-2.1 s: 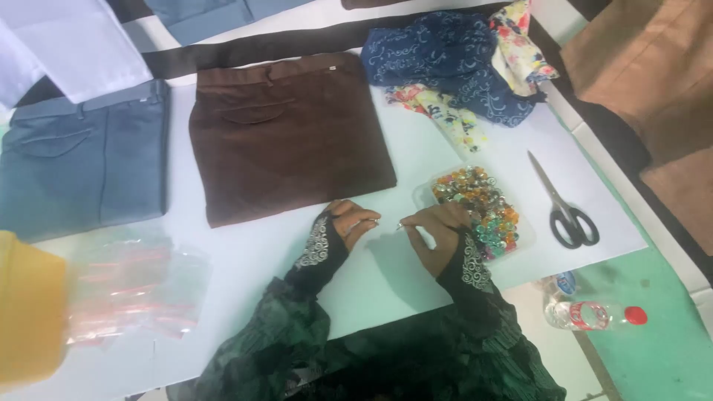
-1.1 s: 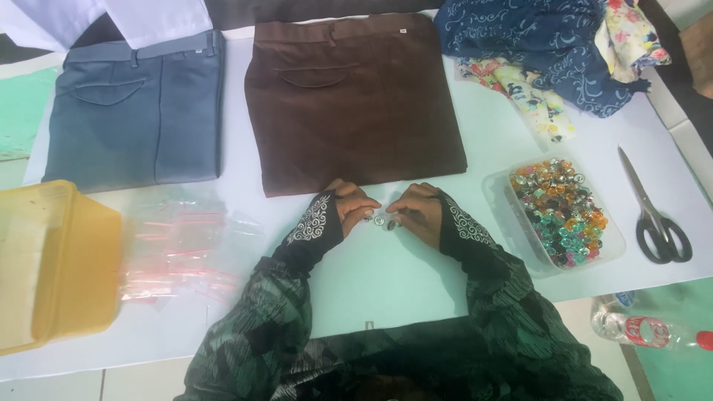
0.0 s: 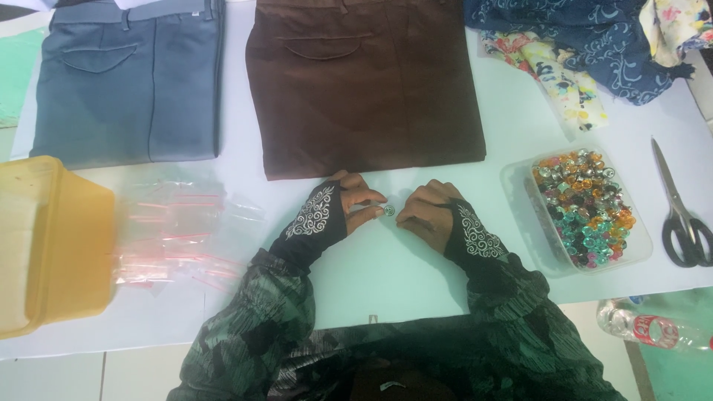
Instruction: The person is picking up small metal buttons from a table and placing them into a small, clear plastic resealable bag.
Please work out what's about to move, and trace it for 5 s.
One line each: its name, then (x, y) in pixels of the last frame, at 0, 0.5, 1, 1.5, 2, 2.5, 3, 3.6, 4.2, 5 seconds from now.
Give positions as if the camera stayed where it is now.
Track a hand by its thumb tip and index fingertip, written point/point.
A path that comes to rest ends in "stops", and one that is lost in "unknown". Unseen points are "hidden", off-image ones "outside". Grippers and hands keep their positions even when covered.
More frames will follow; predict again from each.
small silver button: hidden hidden (405, 220) (405, 221) (400, 220) (402, 217) (392, 216) stops
left hand: (379, 208)/(382, 203) (378, 219)/(378, 212) (375, 218)/(377, 214) (382, 220)/(382, 218) (384, 219)/(390, 214) (381, 214)/(386, 207) (383, 213)/(387, 209) (385, 209)/(385, 208) (486, 218)/(488, 194) (578, 174)/(576, 173)
right hand: (402, 224)/(406, 223) (407, 224)/(412, 222) (414, 216)/(412, 213) (414, 212)/(413, 214) (410, 224)/(408, 219) (414, 220)/(411, 210) (403, 220)/(401, 217) (407, 217)/(406, 216) (492, 215)/(486, 205) (563, 183)/(556, 172)

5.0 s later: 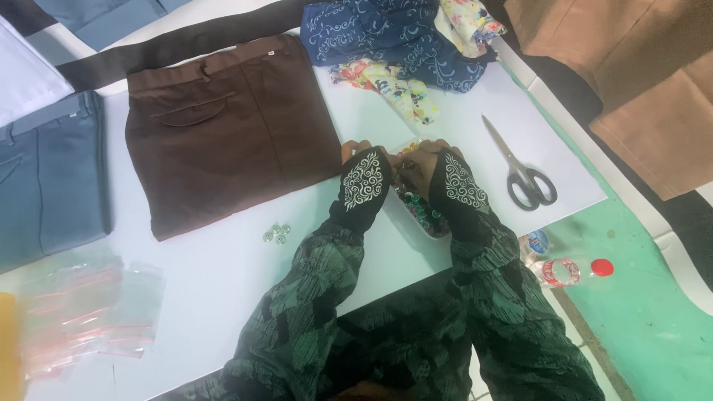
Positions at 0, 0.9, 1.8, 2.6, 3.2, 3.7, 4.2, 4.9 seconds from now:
small silver button: hidden hidden (339, 214) hidden hidden hidden (266, 240) (267, 240)
small silver button: hidden hidden (355, 210) (286, 242) hidden hidden (278, 233) (280, 233)
left hand: (400, 161)/(400, 160) (394, 174)/(391, 155) (335, 222)/(334, 210) (285, 256)/(284, 261) (265, 240)/(263, 238) (261, 245)/(258, 229) (269, 247)/(256, 229) (272, 243)/(260, 229)
right hand: (405, 170)/(400, 163) (414, 163)/(405, 159) (355, 204)/(362, 202) (297, 245)/(305, 249) (284, 239)/(281, 236) (286, 238)/(281, 231) (284, 237)/(278, 223) (286, 237)/(279, 224)

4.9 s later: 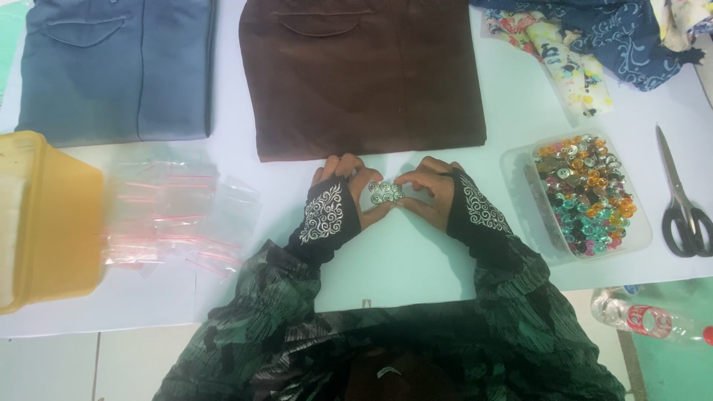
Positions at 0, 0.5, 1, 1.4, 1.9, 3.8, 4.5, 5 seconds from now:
small silver button: hidden hidden hidden hidden hidden hidden (538, 171) (353, 185)
left hand: (389, 205)/(376, 185) (374, 202)/(362, 185) (375, 204)/(366, 185) (378, 202)/(370, 181) (447, 203)/(449, 175) (579, 168)/(574, 123) (543, 176)/(543, 167) (355, 188)/(352, 184)
right hand: (402, 202)/(397, 185) (406, 204)/(404, 195) (403, 202)/(401, 188) (403, 202)/(399, 184) (447, 212)/(442, 196) (595, 206)/(615, 193) (601, 180)/(600, 172) (390, 213)/(389, 212)

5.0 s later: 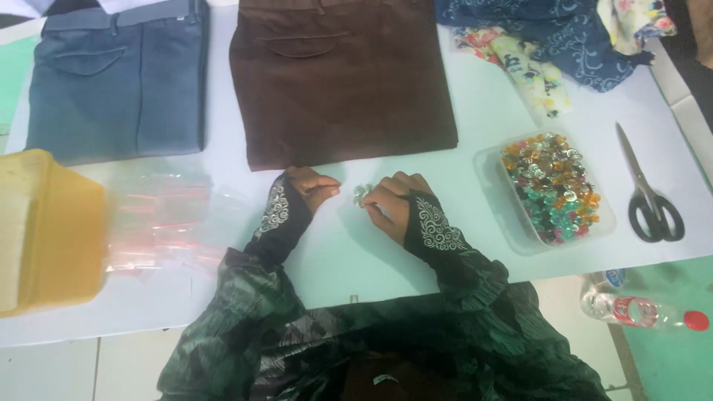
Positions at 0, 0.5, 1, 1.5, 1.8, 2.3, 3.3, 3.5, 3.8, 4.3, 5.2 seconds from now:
small silver button: (339, 186) (341, 191) (334, 176) (325, 172) (329, 175) (340, 179) (348, 191) stops
left hand: (340, 188)/(338, 186) (332, 191)/(332, 188) (324, 172)/(331, 168) (315, 168)/(323, 165) (318, 169)/(326, 167) (328, 176)/(334, 173) (489, 183)/(492, 173) (537, 174)/(541, 170) (548, 170)/(542, 155) (544, 159)/(546, 163) (344, 213)/(343, 215)
right hand: (371, 208)/(371, 207) (352, 220)/(355, 211) (348, 217)/(350, 212) (344, 207)/(345, 203) (347, 199)/(348, 194) (339, 192)/(336, 178) (517, 186)/(514, 180) (574, 177)/(571, 171) (557, 169)/(553, 178) (562, 170)/(556, 166) (388, 179)/(381, 177)

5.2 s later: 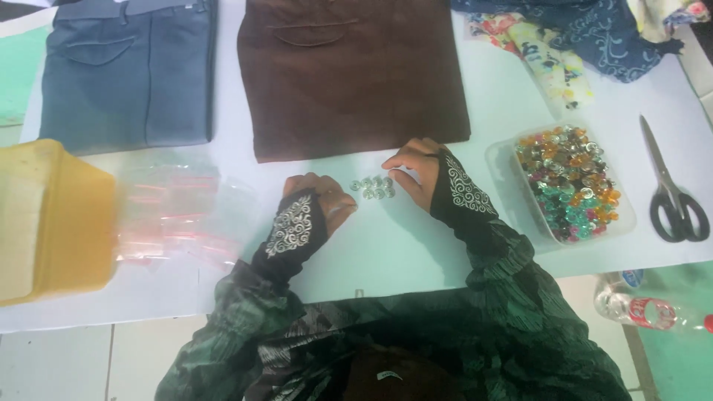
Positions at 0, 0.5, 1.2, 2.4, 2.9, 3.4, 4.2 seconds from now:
left hand: (349, 206)/(348, 208) (349, 194)/(350, 179) (346, 195)/(347, 181) (372, 204)/(369, 167) (559, 174)/(559, 162) (556, 152)/(561, 128) (548, 164)/(541, 152)
right hand: (395, 172)/(387, 169) (390, 190)/(385, 178) (390, 190)/(387, 177) (381, 199)/(379, 173) (567, 167)/(563, 153) (553, 168)/(557, 158) (554, 165)/(552, 165)

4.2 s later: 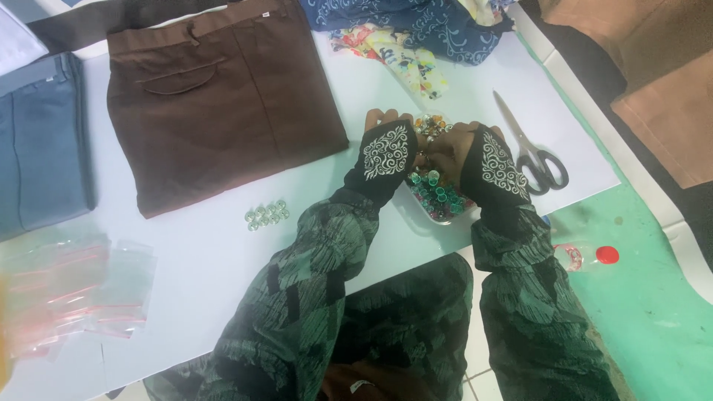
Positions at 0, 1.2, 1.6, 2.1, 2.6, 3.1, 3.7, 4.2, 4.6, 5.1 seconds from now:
small silver button: hidden (231, 216) (229, 220) (236, 232) stops
small silver button: hidden (301, 203) (229, 214) (230, 213) (231, 220) stops
left hand: (419, 158)/(409, 149) (231, 222)/(227, 215) (219, 225)/(223, 222) (224, 236)/(222, 233) (224, 239)/(217, 221) (229, 235)/(225, 217) stops
right hand: (428, 157)/(428, 156) (298, 205)/(298, 203) (230, 215)/(229, 216) (227, 212)/(228, 210) (231, 207)/(233, 211) (270, 223)/(263, 202) (274, 217)/(269, 203) (261, 227)/(256, 205) (260, 227)/(255, 211) (252, 227)/(249, 208)

